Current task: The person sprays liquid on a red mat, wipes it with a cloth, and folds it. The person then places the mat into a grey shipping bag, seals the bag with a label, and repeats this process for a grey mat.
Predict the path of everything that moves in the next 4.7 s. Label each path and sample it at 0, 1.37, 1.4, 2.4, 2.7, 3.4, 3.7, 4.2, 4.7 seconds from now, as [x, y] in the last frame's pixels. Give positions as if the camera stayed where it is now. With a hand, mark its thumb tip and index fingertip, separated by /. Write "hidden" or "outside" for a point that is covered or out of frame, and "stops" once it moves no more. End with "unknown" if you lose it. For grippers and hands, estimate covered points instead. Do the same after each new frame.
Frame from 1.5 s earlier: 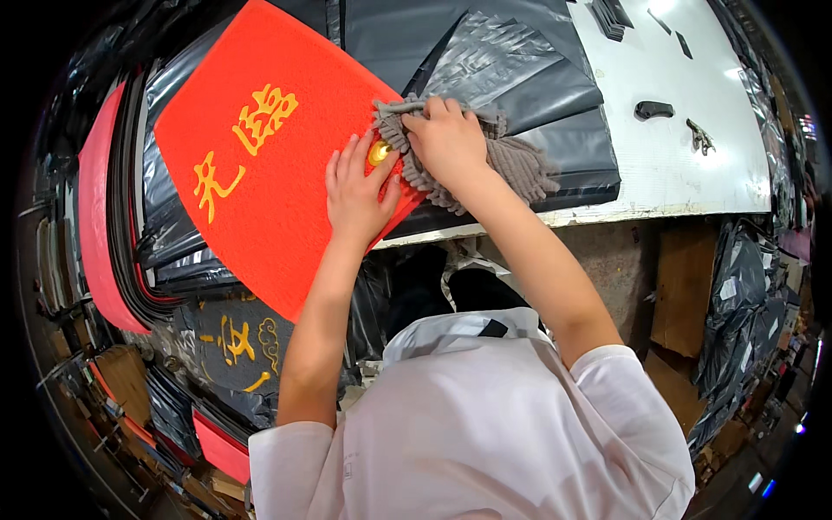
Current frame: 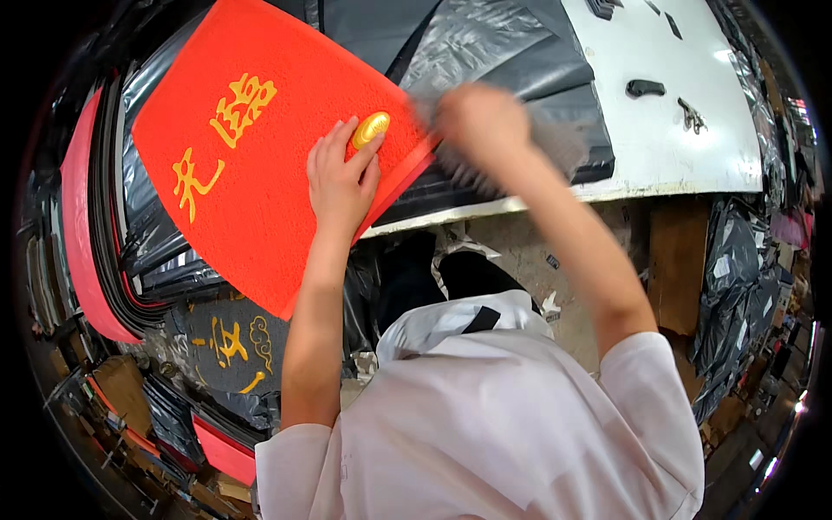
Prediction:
red mat with gold characters: [266, 149] [266, 149] [266, 149] [253, 179] [262, 393] [437, 509] [433, 516] [329, 511] [242, 495]
grey chenille cloth: [507, 149] [509, 137] [491, 157] [503, 194] [491, 200] [343, 231] [332, 319] [298, 327] [232, 348]
left hand: [370, 158]/[379, 134] [362, 151]/[362, 122] [363, 151]/[362, 122] [242, 320]/[247, 306] [265, 519]/[246, 506] [442, 507]/[438, 500] [447, 515]/[447, 513] [357, 519]/[356, 517] [253, 500]/[252, 496]
right hand: [442, 129]/[448, 122] [447, 116]/[456, 110] [433, 140]/[442, 136] [484, 195]/[459, 184] [456, 272]/[413, 278] [304, 356]/[309, 359] [304, 422]/[311, 418] [255, 415]/[261, 414] [198, 427]/[193, 404]

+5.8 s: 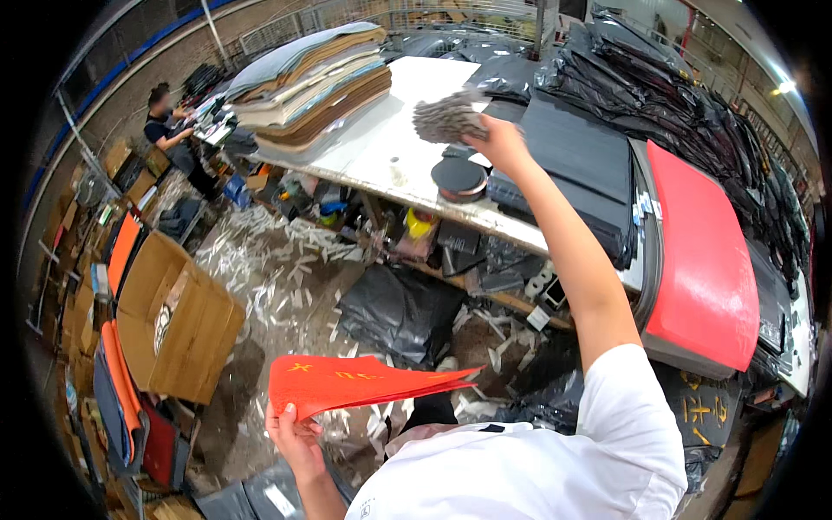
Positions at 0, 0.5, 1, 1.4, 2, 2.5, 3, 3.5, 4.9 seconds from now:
red mat with gold characters: [358, 382] [413, 238] [592, 59] [579, 222] [548, 176] [556, 228] [600, 213] [668, 281] [574, 279]
grey chenille cloth: [450, 120] [407, 149] stops
grey plastic shipping bag: [572, 169] [572, 169] [572, 169] [572, 169] [572, 169] [572, 169] [572, 169] [568, 181] [569, 146]
left hand: [286, 407]/[280, 391] [396, 209]/[376, 165] [519, 32]/[514, 16] [525, 221]/[521, 204] [532, 109]/[522, 94] [548, 221]/[556, 205] [598, 229]/[602, 216] [543, 167]/[543, 160] [547, 173]/[558, 162]
right hand: [466, 148]/[473, 128] [479, 178]/[467, 156] [712, 79]/[719, 68] [669, 267]/[668, 267] [629, 246]/[637, 239] [587, 254]/[594, 253] [603, 223]/[602, 227] [673, 303]/[684, 294] [588, 231]/[600, 228]

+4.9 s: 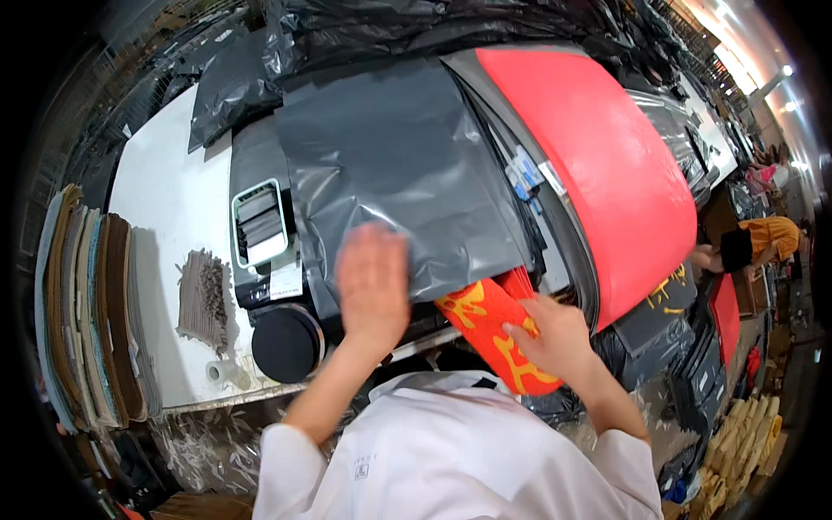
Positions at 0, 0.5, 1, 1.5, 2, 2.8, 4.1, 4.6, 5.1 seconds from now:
red mat with gold characters: [497, 325] [436, 318] [428, 296] hidden hidden hidden hidden hidden hidden
grey plastic shipping bag: [397, 182] [392, 191] [399, 168] [358, 84] [412, 158] [392, 199] stops
left hand: [397, 275]/[404, 248] [342, 317]/[341, 308] [321, 266]/[328, 255] unknown
right hand: [506, 326]/[518, 303] [525, 255]/[534, 245] [517, 214]/[519, 222] unknown

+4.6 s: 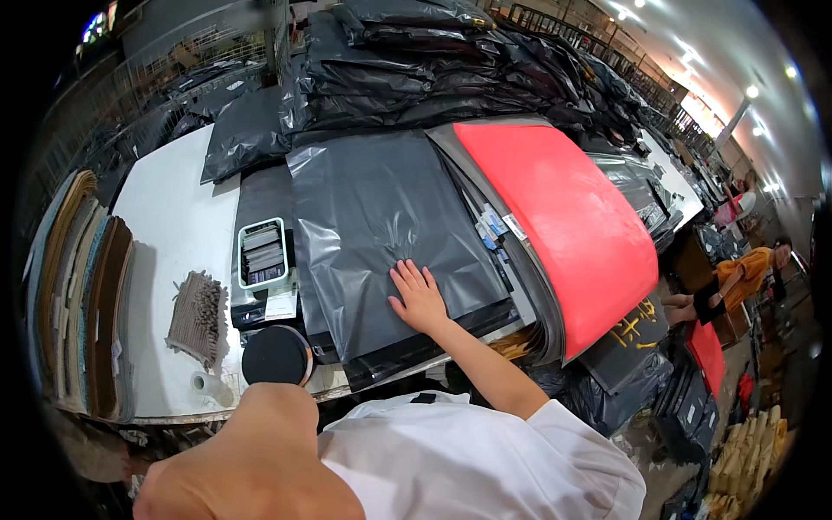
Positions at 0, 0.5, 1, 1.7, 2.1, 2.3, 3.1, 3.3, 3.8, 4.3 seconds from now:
grey plastic shipping bag: [387, 247] [387, 247] [387, 247] [387, 247] [387, 247] [387, 247] [382, 245] [378, 258] [384, 267] [392, 269]
small black card: hidden hidden hidden [276, 257] [304, 256] [404, 302] hidden hidden hidden hidden
right hand: [392, 299]/[394, 270] [406, 294]/[408, 267] [407, 293]/[410, 263] [413, 294]/[413, 264] [409, 292]/[411, 267] [416, 295]/[411, 289] [388, 347]/[382, 348] [391, 279]/[395, 259] [382, 389]/[380, 384] [509, 315]/[496, 295]

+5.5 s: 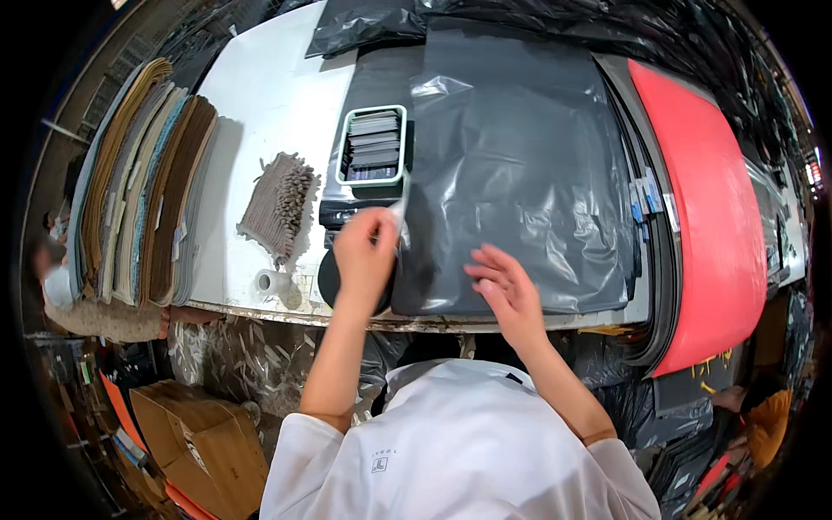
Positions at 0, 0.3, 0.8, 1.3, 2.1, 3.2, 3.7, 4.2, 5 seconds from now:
grey plastic shipping bag: [514, 182] [514, 182] [514, 182] [514, 182] [531, 184] outside hidden hidden hidden
white shipping label: [399, 221] [506, 246] [515, 255] [448, 267] [529, 210] hidden hidden hidden hidden
white shipping label: hidden hidden hidden hidden [677, 213] [677, 213] [677, 213] [677, 213] [643, 250]
left hand: [404, 230]/[400, 228] [435, 291]/[437, 278] [447, 316]/[445, 311] [447, 311]/[443, 309] [398, 310]/[384, 283] [361, 288]/[337, 247] [446, 299]/[454, 285] [638, 201]/[642, 183] [662, 221]/[661, 213]
right hand: [488, 278]/[483, 255] [513, 258]/[497, 247] [523, 274]/[507, 259] [479, 309]/[497, 271] [507, 194]/[535, 159] unknown

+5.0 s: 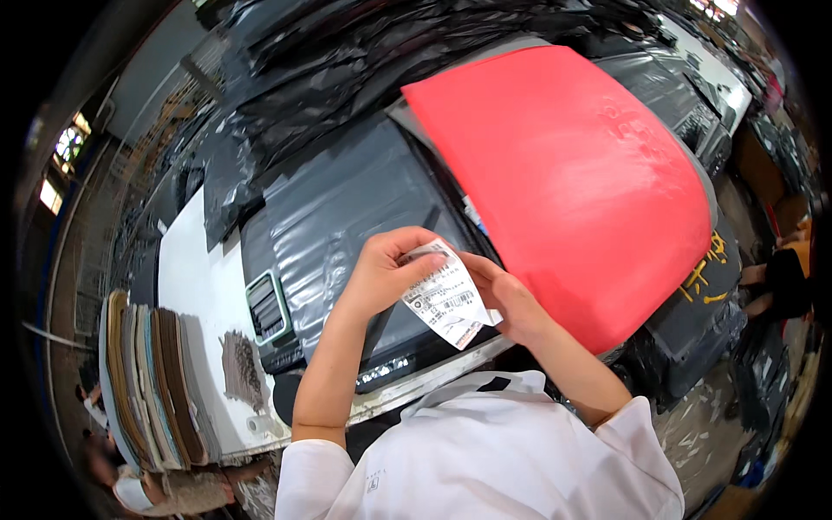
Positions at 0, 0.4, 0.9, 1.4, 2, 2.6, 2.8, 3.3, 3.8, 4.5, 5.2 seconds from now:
white shipping label: [446, 294] [335, 330] [291, 344] [302, 366] [293, 346] stops
red mat with pink backing and gold characters: [578, 182] [578, 182] [578, 182] [578, 182] [578, 182] [566, 206] [570, 191] [507, 148] [549, 139] [579, 173] [621, 209]
left hand: [441, 260]/[444, 251] [313, 291]/[310, 285] [242, 298]/[252, 291] [293, 326]/[289, 321] [292, 440]/[274, 402] [508, 355]/[540, 345] [518, 248]/[514, 243] [452, 239]/[460, 243] [600, 205]/[605, 181] [506, 190]/[510, 114] [423, 346]/[420, 332]
right hand: [486, 274]/[455, 265] [349, 346]/[350, 345] [310, 363]/[315, 374] [323, 377]/[321, 379] [378, 349]/[374, 342] [555, 388]/[545, 380] [784, 369]/[759, 368] [537, 177]/[548, 157] [477, 266]/[485, 242] [649, 192]/[655, 178] [595, 259]/[594, 229]

